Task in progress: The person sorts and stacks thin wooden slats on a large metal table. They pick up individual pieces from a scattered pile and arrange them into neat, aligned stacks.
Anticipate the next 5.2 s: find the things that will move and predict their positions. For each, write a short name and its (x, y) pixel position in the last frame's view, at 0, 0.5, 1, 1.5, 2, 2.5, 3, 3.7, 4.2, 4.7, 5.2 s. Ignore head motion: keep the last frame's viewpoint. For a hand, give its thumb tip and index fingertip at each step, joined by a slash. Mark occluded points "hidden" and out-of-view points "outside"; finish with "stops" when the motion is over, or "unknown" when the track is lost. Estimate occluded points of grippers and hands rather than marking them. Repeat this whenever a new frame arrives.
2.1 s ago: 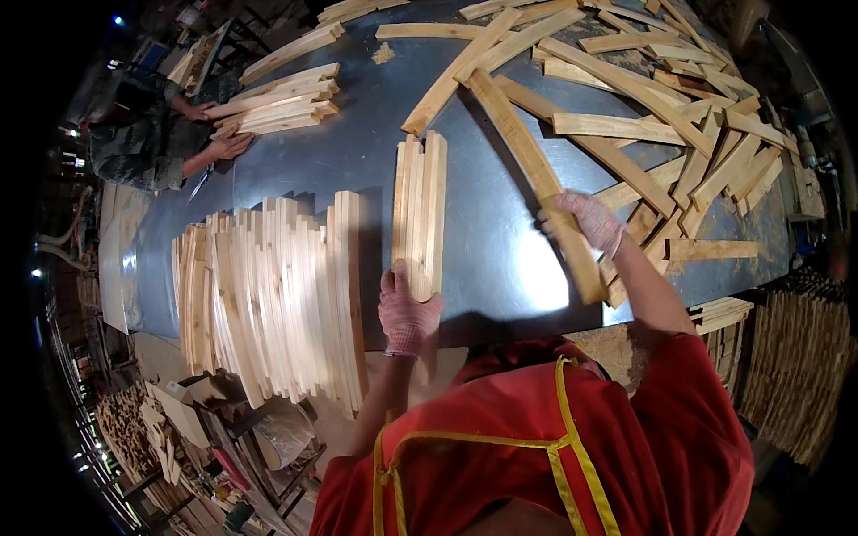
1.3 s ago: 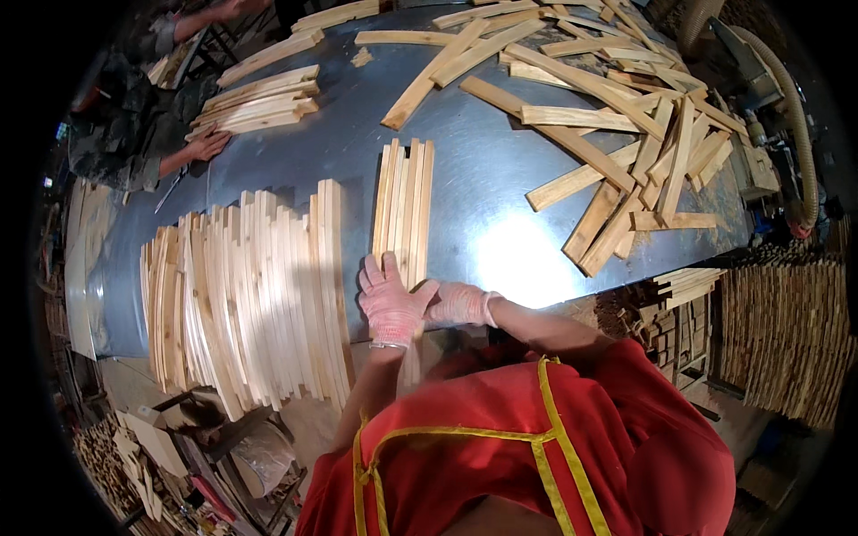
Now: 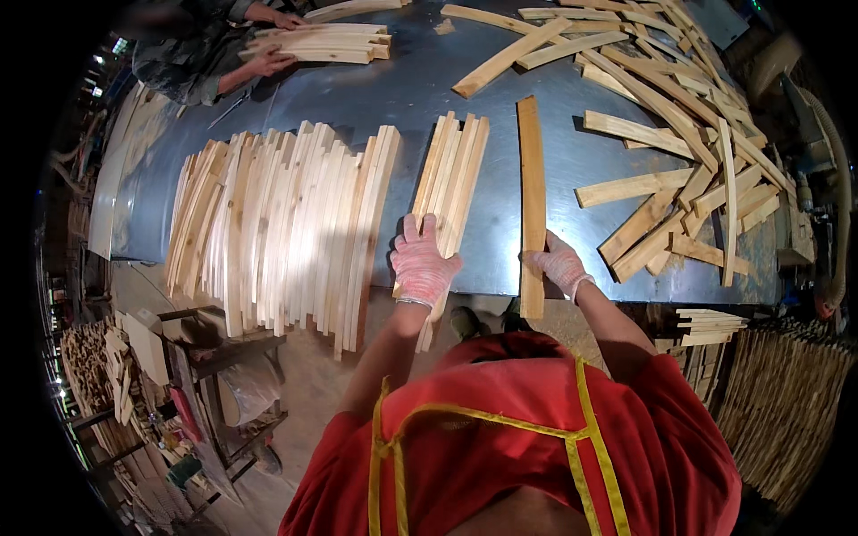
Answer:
brown curved wooden slat: (532, 204) (496, 219) (505, 215) (531, 204) (533, 209) (526, 209) (521, 213) (519, 210) (499, 197) hidden hidden
small bundle of pale slats: (442, 214) (447, 224) (442, 225) (436, 211) (437, 222) (437, 222) (437, 222) (453, 202) (478, 203) (448, 176) (304, 104)
pale wooden slat: hidden (426, 205) (406, 216) (454, 179) (521, 204) (509, 201) (511, 209) (511, 213) (489, 196) hidden hidden
left hand: (455, 260)/(429, 218) (406, 265)/(399, 254) (389, 287)/(392, 284) (428, 267)/(436, 252) (519, 284)/(505, 276) (516, 266)/(502, 257) (514, 270)/(501, 257) (472, 263)/(439, 219) (503, 281)/(464, 237) (440, 217)/(449, 190) (308, 98)/(308, 98)
right hand: (525, 253)/(532, 233) (484, 275)/(498, 249) (500, 271)/(504, 248) (525, 266)/(523, 238) (519, 280)/(529, 254) (524, 277)/(529, 248) (512, 261)/(522, 234) (497, 257)/(522, 231) (530, 252)/(522, 230) (562, 188)/(562, 157) (570, 204)/(569, 169)

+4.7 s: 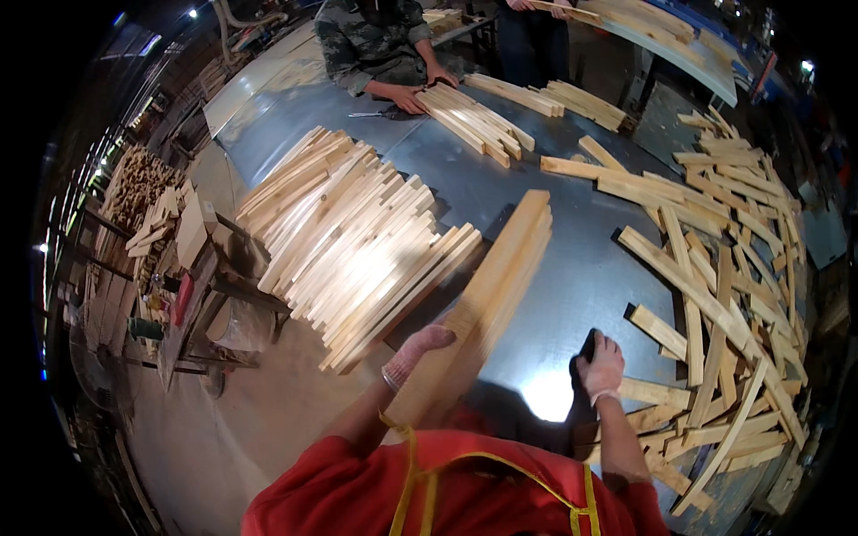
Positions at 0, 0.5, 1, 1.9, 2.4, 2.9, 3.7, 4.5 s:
small bundle of pale slats: (480, 306) (416, 152) (431, 134) (331, 154) stops
flat wooden slat: hidden hidden (722, 316) (664, 310) (649, 337) (642, 337) stops
wide bundle of pale slats: hidden hidden hidden hidden (397, 292) (397, 292) (434, 313) (457, 165)
left hand: (448, 335)/(476, 315) (424, 165)/(426, 163) (464, 142)/(434, 145) (448, 214)/(438, 185) (397, 345)/(387, 309) (299, 331)/(298, 334) (387, 298)/(381, 289) (384, 198)/(382, 165)
right hand: (582, 358)/(600, 332) (582, 375)/(599, 345) (586, 374)/(603, 343) (633, 310)/(652, 279) (623, 347)/(641, 310) (462, 345)/(485, 323) (452, 297)/(488, 290) (442, 212)/(485, 190)

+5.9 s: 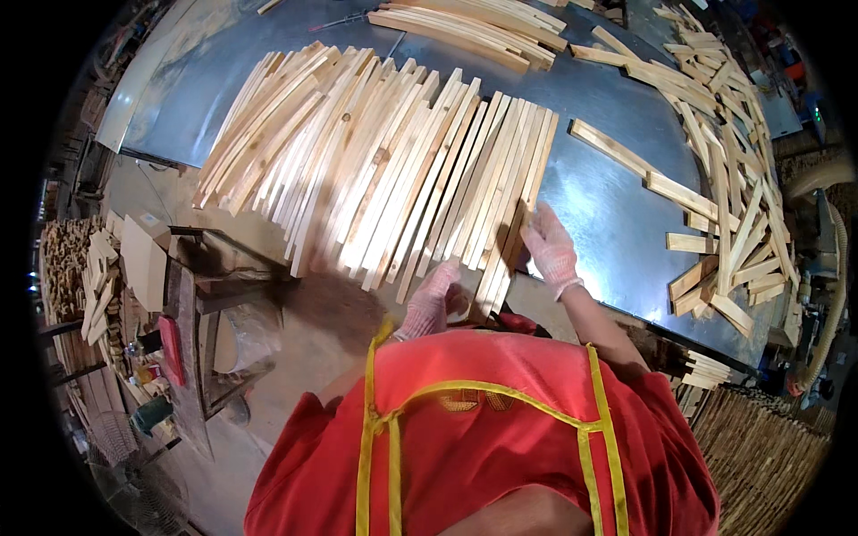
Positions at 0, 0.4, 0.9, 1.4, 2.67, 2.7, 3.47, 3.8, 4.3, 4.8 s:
wide bundle of pale slats: (493, 194) (483, 191) (491, 195) (478, 177) stops
thin bunch of curved slats: hidden (547, 145) (569, 204) (586, 189) (550, 205) (549, 203) (562, 211) (566, 205) (513, 193) (539, 168)
left hand: (452, 265)/(458, 268) (455, 288)/(456, 280) (458, 269)/(466, 278) (482, 299)/(475, 278) (362, 267)/(383, 267) (362, 268)/(381, 267) (432, 250)/(419, 221) (511, 299)/(502, 274) (404, 275)/(422, 282) (484, 273)/(458, 205)
right hand: (513, 227)/(534, 203) (526, 194)/(549, 167) (550, 242)/(560, 220) (560, 217)/(581, 192) (526, 241)/(554, 220) (525, 241)/(553, 221) (541, 234)/(553, 217) (551, 226)/(572, 204) (491, 213)/(530, 188) (497, 200)/(539, 180)

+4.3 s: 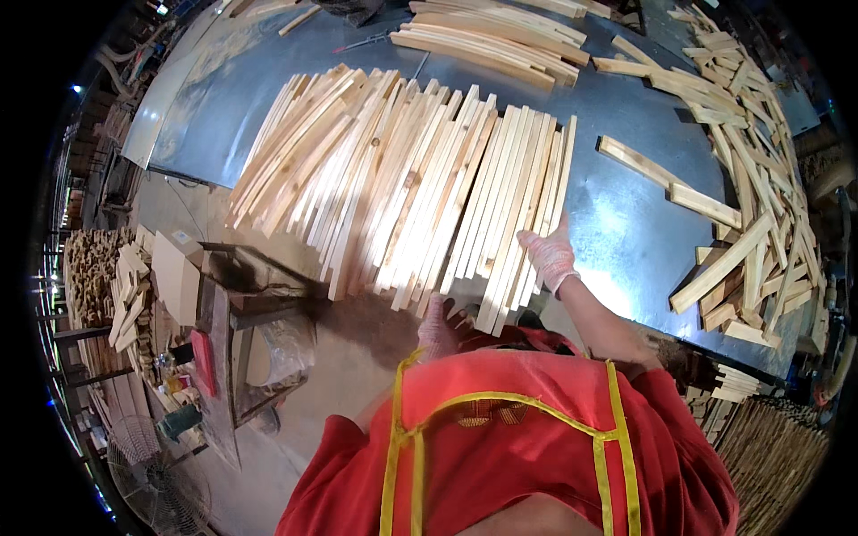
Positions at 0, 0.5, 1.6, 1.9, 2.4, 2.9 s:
wide bundle of pale slats: (507, 201) (507, 201) (507, 201) (507, 201) (507, 201) (481, 192)
thin bunch of curved slats: (548, 214) (573, 191) (480, 42) (476, 17) (495, 27) (495, 27)
left hand: (440, 294)/(458, 300) (520, 296)/(495, 229) (498, 75)/(477, 69) (502, 35)/(479, 27) (566, 185)/(560, 150) (508, 249)/(515, 229)
right hand: (527, 235)/(564, 209) (533, 223)/(573, 202) (588, 211)/(590, 188) (588, 213)/(590, 191) (590, 207)/(592, 183) (493, 195)/(503, 208)

